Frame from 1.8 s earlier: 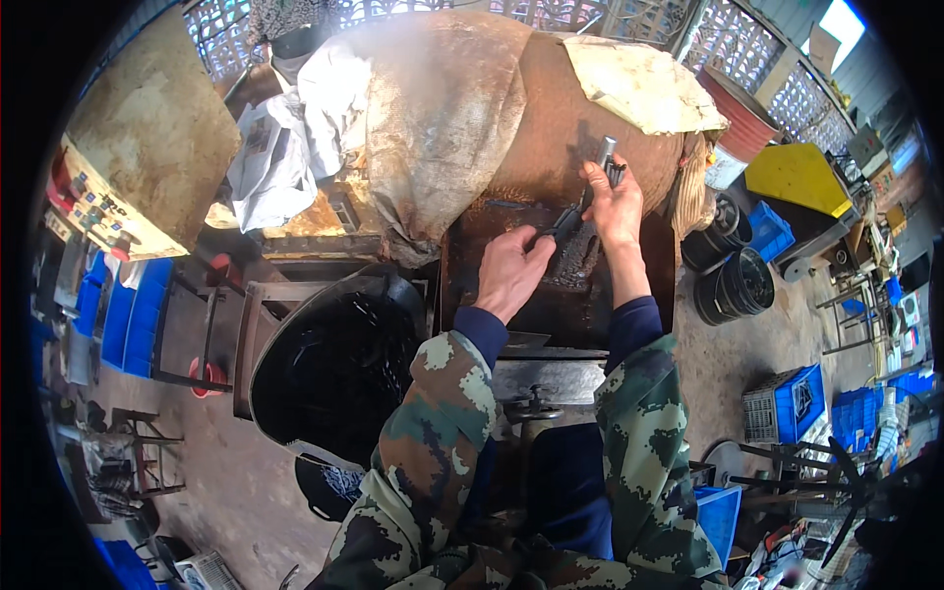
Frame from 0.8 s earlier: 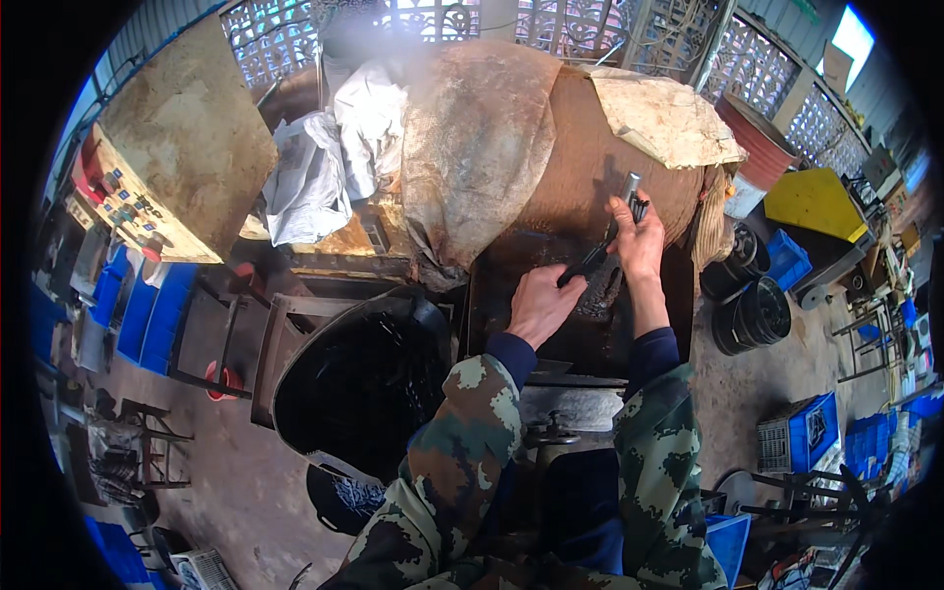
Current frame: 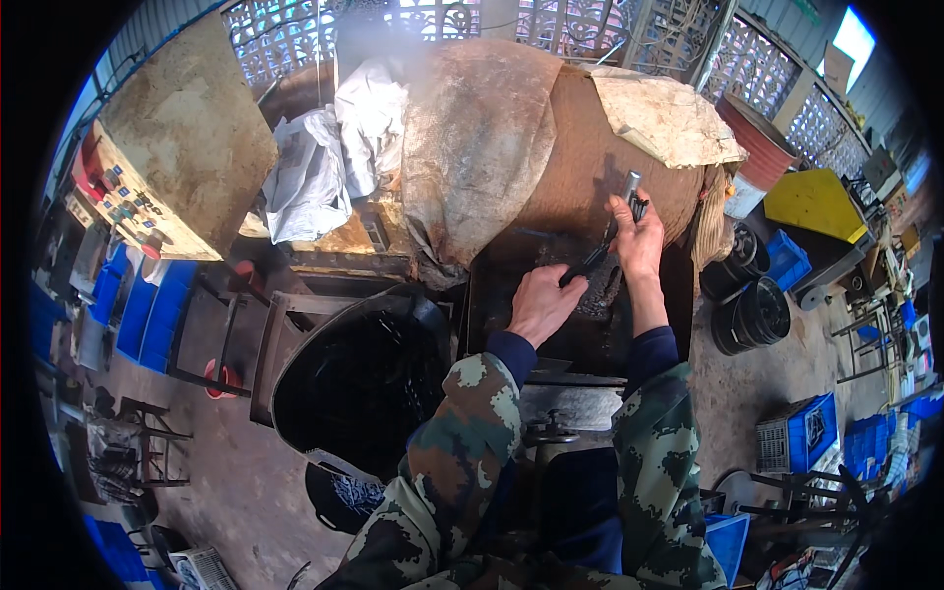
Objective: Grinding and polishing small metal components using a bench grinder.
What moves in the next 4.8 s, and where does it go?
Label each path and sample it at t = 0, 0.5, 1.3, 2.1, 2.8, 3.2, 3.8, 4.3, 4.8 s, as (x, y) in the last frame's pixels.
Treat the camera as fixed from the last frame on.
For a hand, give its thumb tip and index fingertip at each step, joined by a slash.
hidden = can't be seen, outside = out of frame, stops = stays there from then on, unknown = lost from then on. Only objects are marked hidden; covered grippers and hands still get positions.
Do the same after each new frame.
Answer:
metal lever handle of grinder jig: (621, 211) (621, 211) (621, 211) (621, 211) (621, 229) (616, 393) (605, 418) stops
bunch of metal plier halves: (637, 208) (638, 208) (637, 206) (638, 206) (643, 219) (627, 385) (623, 384) (668, 334) (673, 342)
dark metal plier half: (586, 265) (587, 265) (589, 264) (580, 249) (579, 253) (567, 248) (556, 293) (612, 284) (582, 271)
curved metal plier half: hidden hidden hidden hidden hidden hidden hidden (633, 293) (643, 325)
left hand: (581, 280)/(573, 283) (583, 280)/(574, 282) (585, 281)/(576, 281) (576, 268)/(575, 255) (581, 262)/(576, 268) (568, 268)/(562, 271) (543, 301)/(538, 296) (613, 303)/(614, 316) (581, 286)/(583, 297)
right hand: (612, 197)/(622, 188) (612, 197)/(623, 189) (611, 197)/(622, 188) (613, 196)/(622, 189) (615, 213)/(620, 210) (593, 402)/(599, 375) (602, 397)/(593, 388) (651, 316)/(642, 303) (655, 318)/(648, 310)

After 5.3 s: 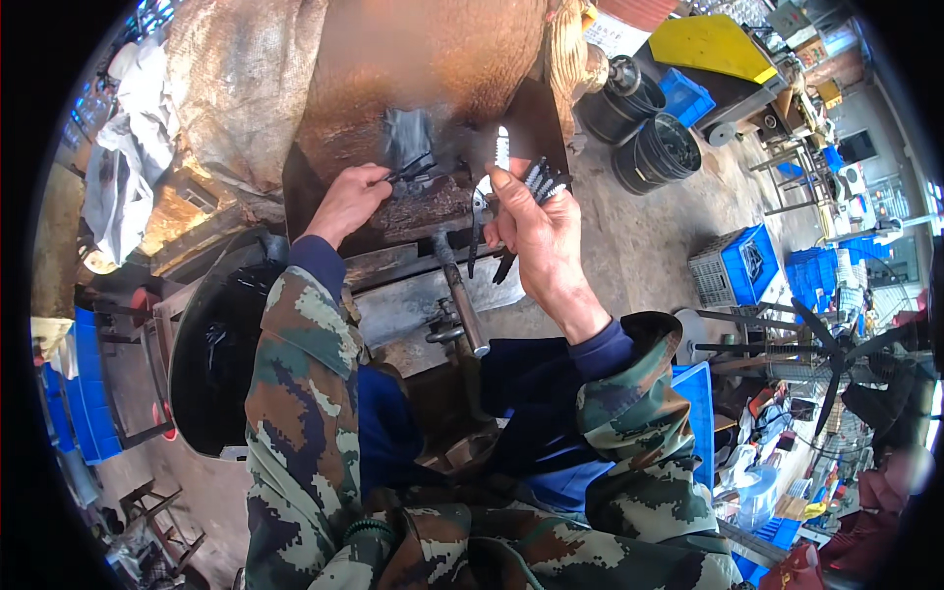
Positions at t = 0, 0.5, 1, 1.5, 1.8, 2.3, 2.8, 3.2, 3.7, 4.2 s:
metal lever handle of grinder jig: (462, 304) (462, 304) (462, 304) (462, 304) (452, 304) (451, 144) (431, 59) (421, 52) stops
bunch of metal plier halves: (531, 192) (539, 196) (548, 207) (525, 253) (488, 320) (499, 152) (474, 49) (463, 39) (463, 50) (461, 47)
dark metal plier half: (409, 168) (406, 174) (387, 162) (367, 151) (362, 151) (347, 110) (367, 107) (362, 98) (371, 111) (369, 117)
curved metal plier half: hidden hidden (414, 180) (395, 177) (393, 181) (377, 160) (358, 137) (343, 118) stops
left hand: (387, 186)/(388, 180) (381, 189)/(394, 176) (387, 187)/(395, 175) (366, 171)/(358, 166) (343, 172)/(340, 175) (341, 137)/(347, 136) (357, 137)/(360, 143) (352, 126)/(364, 133) (363, 132)/(377, 137) (366, 126)/(379, 132)
right hand: (499, 174)/(491, 168) (506, 180)/(496, 174) (532, 178)/(518, 181) (501, 256)/(496, 249) (499, 329)/(458, 301) (444, 149)/(451, 133) (428, 50)/(445, 45) (418, 42)/(432, 38) stops

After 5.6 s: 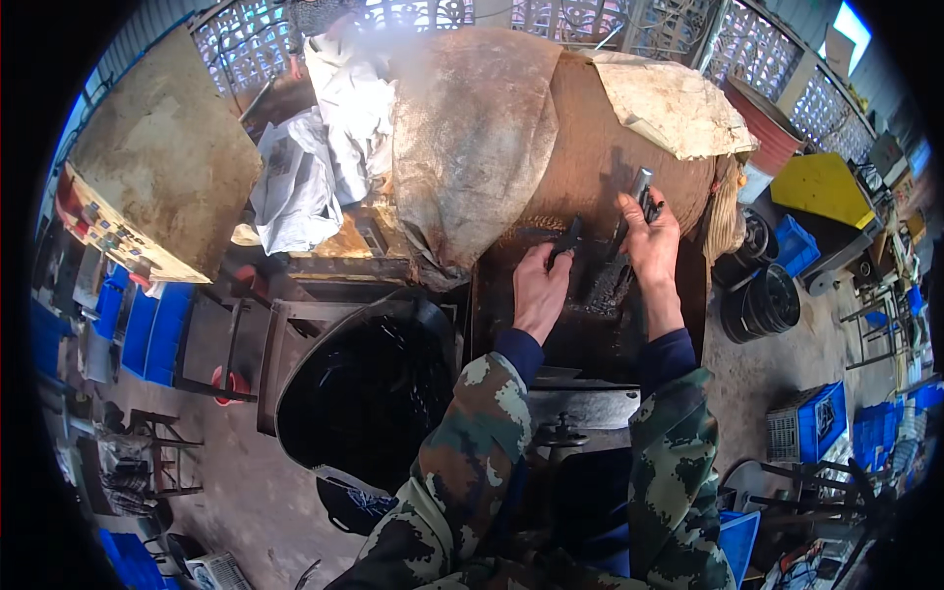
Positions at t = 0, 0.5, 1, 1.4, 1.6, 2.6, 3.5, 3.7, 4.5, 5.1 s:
metal lever handle of grinder jig: (631, 209) (630, 209) (637, 207) (634, 203) (631, 205) (632, 205) (631, 207) (631, 212) (652, 301) (605, 431)
bunch of metal plier halves: (651, 208) (652, 206) (658, 206) (656, 204) (654, 206) (657, 203) (660, 203) (661, 203) (681, 292) (630, 417)
dark metal plier half: (565, 240) (564, 237) (570, 238) (568, 234) (567, 234) (579, 230) (586, 230) (588, 232) (587, 234) (581, 282)
left hand: (564, 254)/(562, 253) (564, 251)/(569, 251) (566, 252)/(570, 252) (567, 250)/(574, 252) (567, 250)/(575, 254) (579, 248)/(584, 254) (581, 251)/(587, 256) (577, 250)/(583, 256) (585, 256)/(573, 264) (570, 293)/(560, 288)
right hand: (620, 195)/(631, 188) (621, 193)/(632, 186) (625, 194)/(634, 187) (624, 192)/(631, 188) (622, 193)/(629, 190) (624, 193)/(631, 188) (628, 191)/(634, 185) (624, 189)/(631, 183) (643, 289)/(645, 282) (617, 429)/(605, 413)

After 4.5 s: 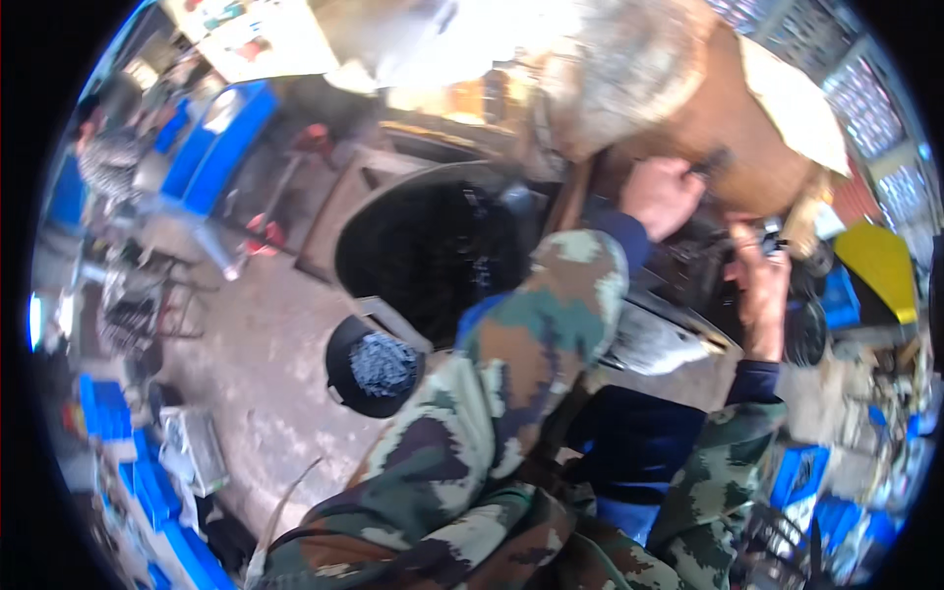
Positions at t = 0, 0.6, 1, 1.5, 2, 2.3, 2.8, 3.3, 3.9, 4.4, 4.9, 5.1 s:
metal lever handle of grinder jig: (752, 236) (674, 345) (680, 344) (680, 344) (680, 344) (680, 344) (680, 344) (680, 344) (706, 332) (747, 180) (743, 168) (750, 164)
bunch of metal plier halves: (771, 245) (692, 345) (739, 293) (755, 272) (760, 282) (764, 289) (752, 300) (747, 327) (724, 346) (776, 186) (776, 172) (783, 170)
dark metal plier half: (708, 164) (660, 205) (648, 211) (702, 207) (649, 203) (652, 227) (648, 229) (643, 219) (646, 187) (648, 157) (657, 152) (657, 152)
curved metal plier half: hidden hidden hidden (726, 230) (722, 256) (722, 262) (728, 267) hidden hidden hidden hidden hidden
left hand: (702, 180)/(686, 186) (668, 216)/(658, 210) (655, 217)/(651, 214) (719, 233)/(716, 249) (652, 210)/(652, 206) (648, 226)/(656, 224) (655, 226)/(657, 223) (645, 204)/(639, 199) (667, 185)/(654, 184) (704, 192)/(697, 192) (714, 195)/(710, 196) (721, 190)/(719, 191)
right hand: (744, 227)/(742, 226) (678, 353)/(673, 332) (738, 263)/(728, 263) (742, 245)/(738, 237) (751, 257)/(743, 253) (752, 265)/(743, 259) (760, 274)/(750, 267) (730, 305)/(728, 309) (695, 328)/(703, 304) (752, 168)/(748, 171) (753, 147)/(749, 150) (755, 148)/(752, 151)

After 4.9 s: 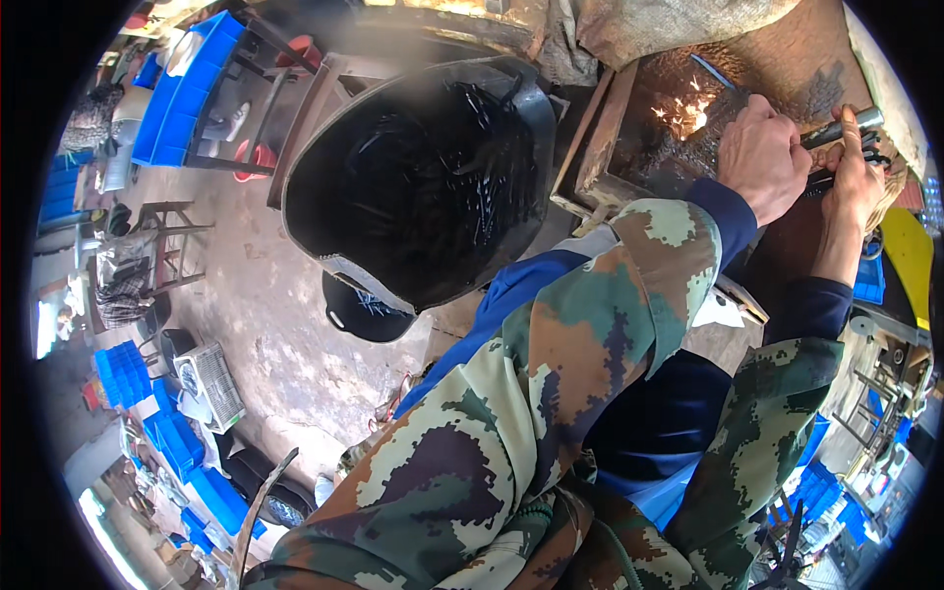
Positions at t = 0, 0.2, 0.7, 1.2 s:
bunch of metal plier halves: (867, 152) (875, 154) (825, 174) (823, 176)
left hand: (799, 155)/(792, 154) (812, 155)/(807, 154) (524, 119)/(518, 111) (464, 159)/(463, 144)

